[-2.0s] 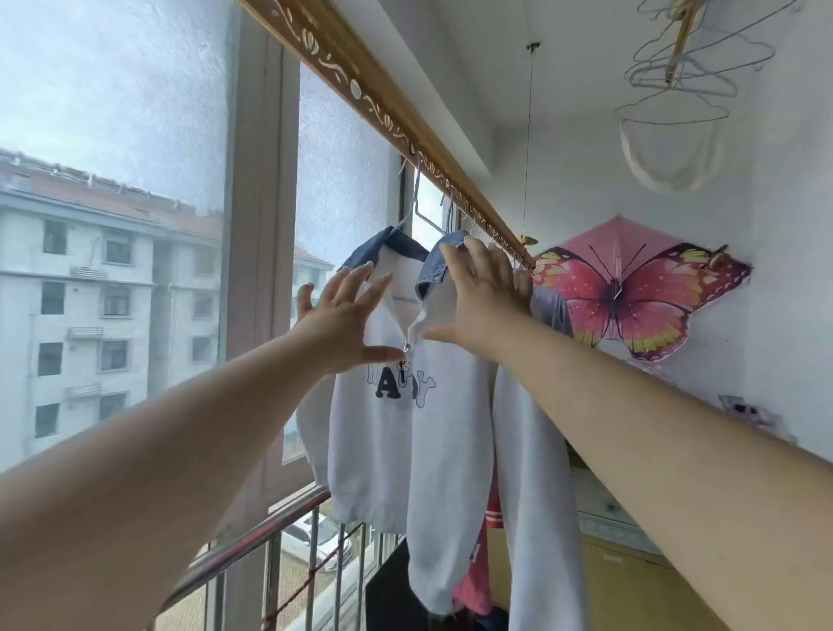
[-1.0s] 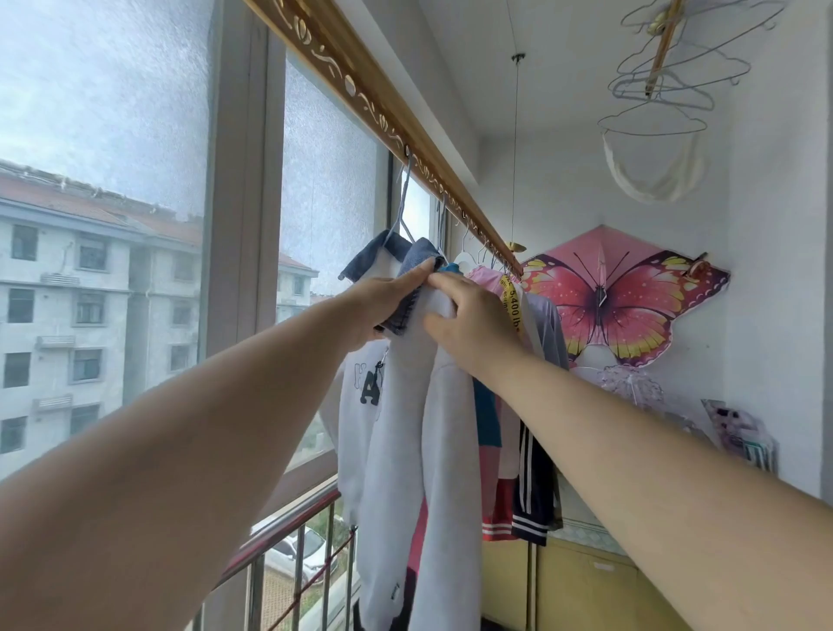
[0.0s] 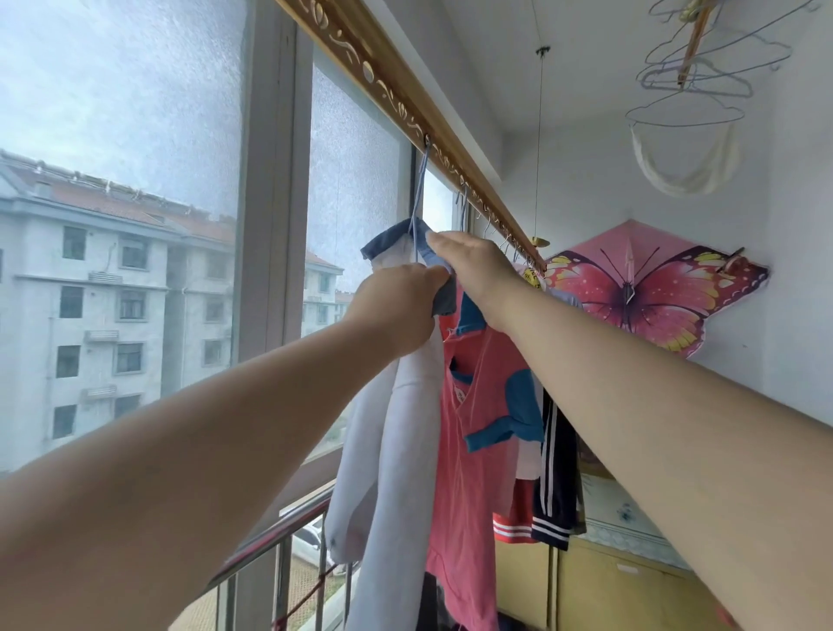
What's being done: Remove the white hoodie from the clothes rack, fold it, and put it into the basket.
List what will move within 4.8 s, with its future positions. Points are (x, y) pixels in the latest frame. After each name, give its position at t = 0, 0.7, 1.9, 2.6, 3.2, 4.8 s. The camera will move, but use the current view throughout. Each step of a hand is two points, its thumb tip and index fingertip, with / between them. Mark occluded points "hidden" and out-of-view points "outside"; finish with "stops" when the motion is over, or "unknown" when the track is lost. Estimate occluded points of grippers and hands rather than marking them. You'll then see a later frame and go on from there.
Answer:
white hoodie with denim collar: (394, 436) (407, 479) (379, 579) (421, 575) outside outside
light blue wire hanger: (418, 228) (413, 232) (432, 288) (437, 315) stops
left hand: (417, 299)/(435, 288) (417, 382)/(433, 374) (390, 389)/(386, 393) (389, 418)/(410, 413) (417, 480)/(424, 480) (472, 525)/(489, 513)
right hand: (424, 237)/(421, 242) (422, 271)/(404, 248) (453, 308)/(476, 304) (446, 449)/(431, 415) (439, 467)/(431, 465) (518, 538)/(516, 538)

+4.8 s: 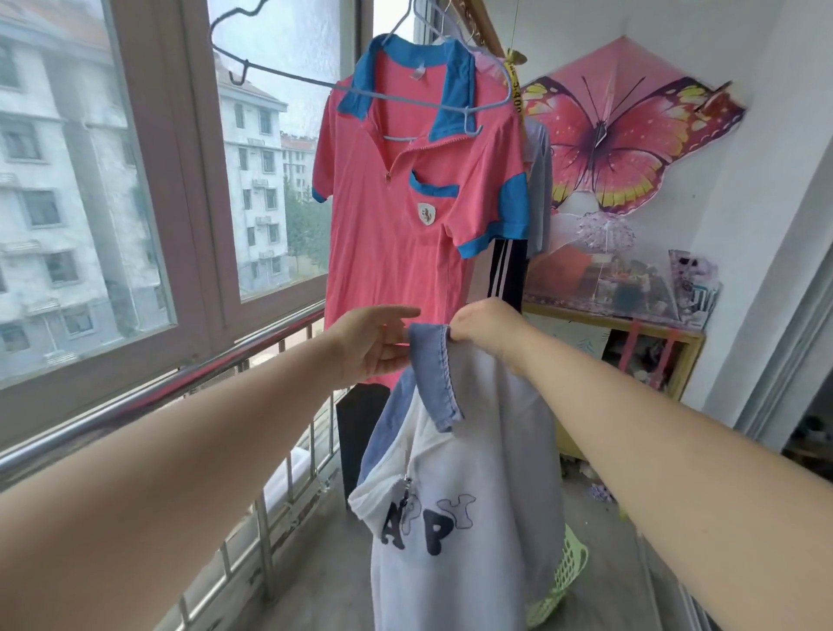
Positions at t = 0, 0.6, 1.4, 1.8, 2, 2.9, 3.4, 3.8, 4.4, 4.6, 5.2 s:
white hoodie with denim collar: (462, 488) (450, 452) (434, 454) (445, 454) (455, 457) (443, 489) (452, 525) (425, 514) (435, 491) (427, 492) (460, 511)
left hand: (407, 325)/(425, 316) (426, 409)/(398, 398) (366, 321)/(367, 329) (369, 352)/(372, 341) (398, 336)/(375, 333) (428, 373)/(391, 367) (442, 381)/(427, 383) (446, 385)/(443, 380) (454, 389)/(451, 377) (447, 392)/(447, 371) (453, 406)/(440, 365)
right hand: (450, 335)/(447, 334) (474, 296)/(467, 297) (494, 335)/(482, 334) (484, 346)/(491, 333) (492, 323)/(504, 334) (505, 376)/(545, 376) (486, 384)/(493, 382) (462, 384)/(475, 392) (478, 415)/(438, 371) (469, 410)/(428, 362) (466, 370)/(473, 348)

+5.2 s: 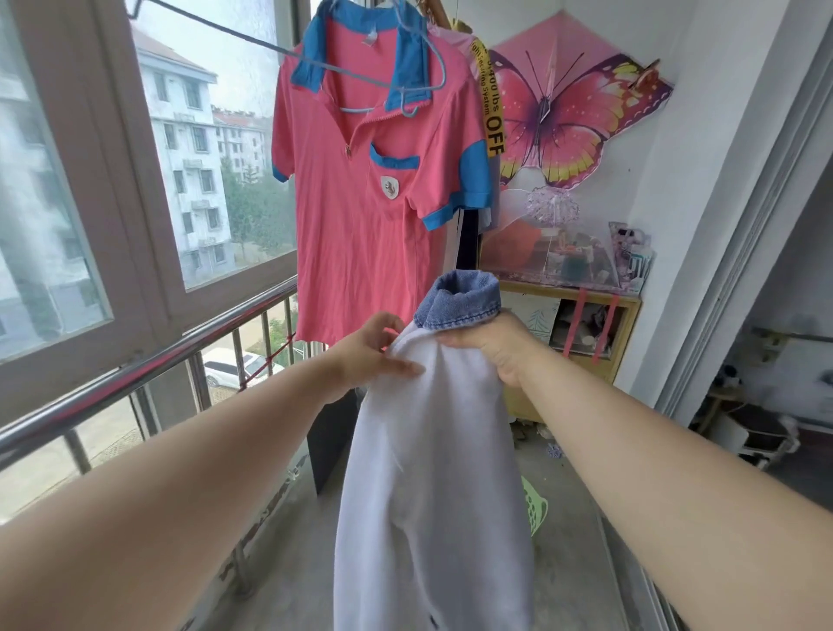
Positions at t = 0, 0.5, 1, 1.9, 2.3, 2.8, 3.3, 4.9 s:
white hoodie with denim collar: (436, 475) (460, 408) (449, 420) (440, 416) (447, 412) (456, 434) (445, 435) (422, 460)
left hand: (423, 377)/(407, 339) (414, 401)/(406, 369) (414, 425)/(408, 396) (354, 370)/(344, 354) (329, 358)/(345, 353) (361, 392)/(386, 384) (389, 361)/(413, 341) (398, 378)/(406, 380)
right hand: (434, 341)/(439, 320) (447, 290)/(467, 265) (458, 278)/(476, 260) (487, 300)/(494, 287) (478, 304)/(475, 293) (475, 306)/(472, 291) (471, 315)/(465, 303) (449, 319)/(423, 307)

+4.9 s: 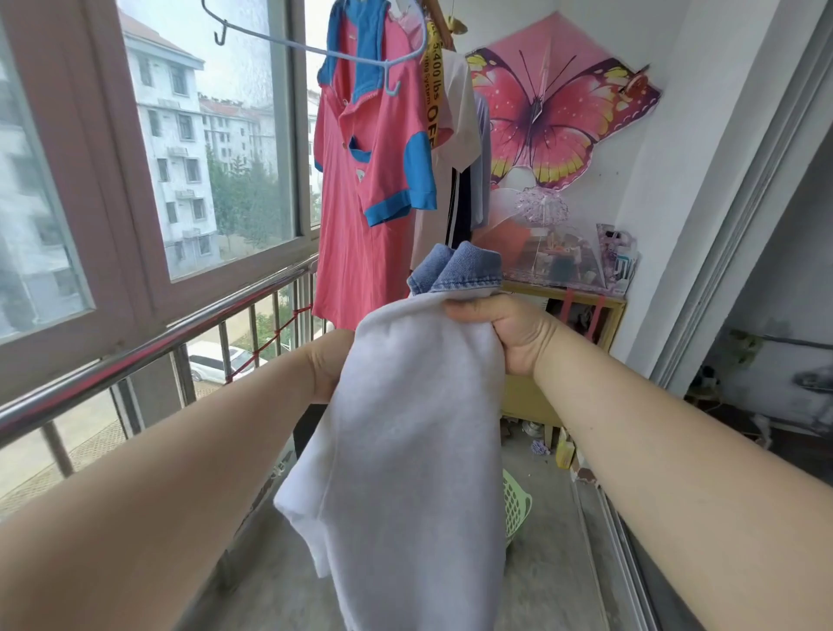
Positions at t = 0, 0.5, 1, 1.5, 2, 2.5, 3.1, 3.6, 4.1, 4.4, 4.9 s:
white hoodie with denim collar: (414, 455) (392, 449) (405, 438) (394, 433) (368, 421) (376, 400) (370, 420) (361, 440) (369, 470) (386, 468) (401, 457)
left hand: (390, 373)/(398, 376) (350, 340)/(388, 362) (384, 351)/(388, 362) (427, 351)/(408, 338) (409, 307)/(385, 306) (400, 301)/(383, 298) (404, 261)/(374, 266) (362, 279)/(343, 297) (317, 289)/(366, 341) (346, 359)/(373, 383) (363, 393)/(367, 394)
right hand: (444, 315)/(417, 303) (424, 306)/(408, 300) (418, 287)/(407, 284) (426, 280)/(422, 283) (416, 396)/(413, 372) (411, 388)/(419, 370) (415, 379)/(413, 399) (398, 439)/(370, 413) (430, 387)/(410, 374) (429, 391)/(416, 378) (443, 390)/(435, 379)

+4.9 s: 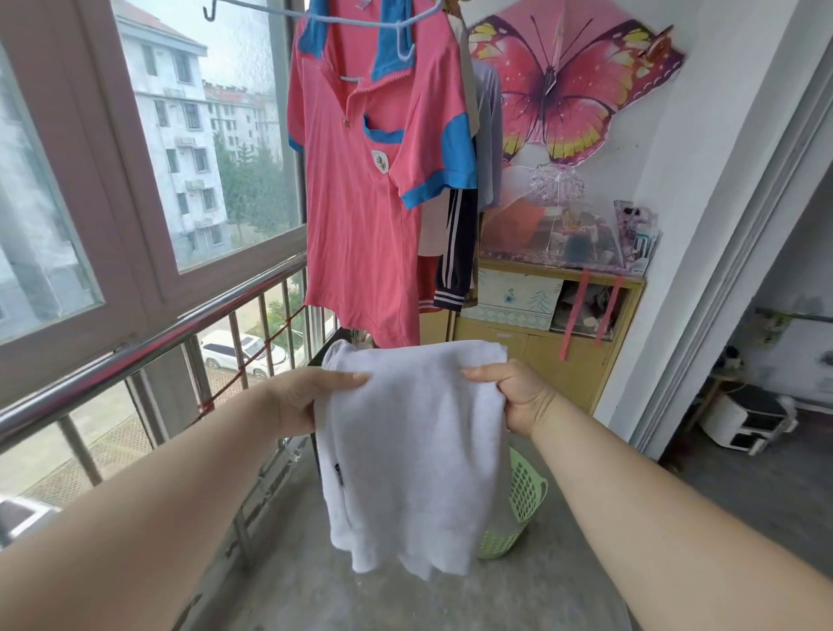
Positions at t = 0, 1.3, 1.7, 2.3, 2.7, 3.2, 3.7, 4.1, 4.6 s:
white hoodie with denim collar: (414, 449) (466, 464) (512, 460) (533, 439) (511, 414) (510, 403) (503, 463) (491, 487) (484, 501)
left hand: (372, 384)/(378, 384) (457, 384)/(453, 314) (534, 409)/(505, 409) (566, 381)/(554, 399) (532, 365)/(531, 367) (505, 383)/(505, 410) (504, 438)/(496, 444) (489, 467)/(473, 463) (482, 473)/(460, 468)
right hand: (456, 379)/(448, 367) (496, 420)/(502, 402) (539, 430)/(543, 416) (562, 389)/(549, 406) (529, 378)/(523, 374) (527, 372)/(525, 373) (519, 432)/(521, 434) (505, 464)/(506, 468) (505, 481)/(504, 484)

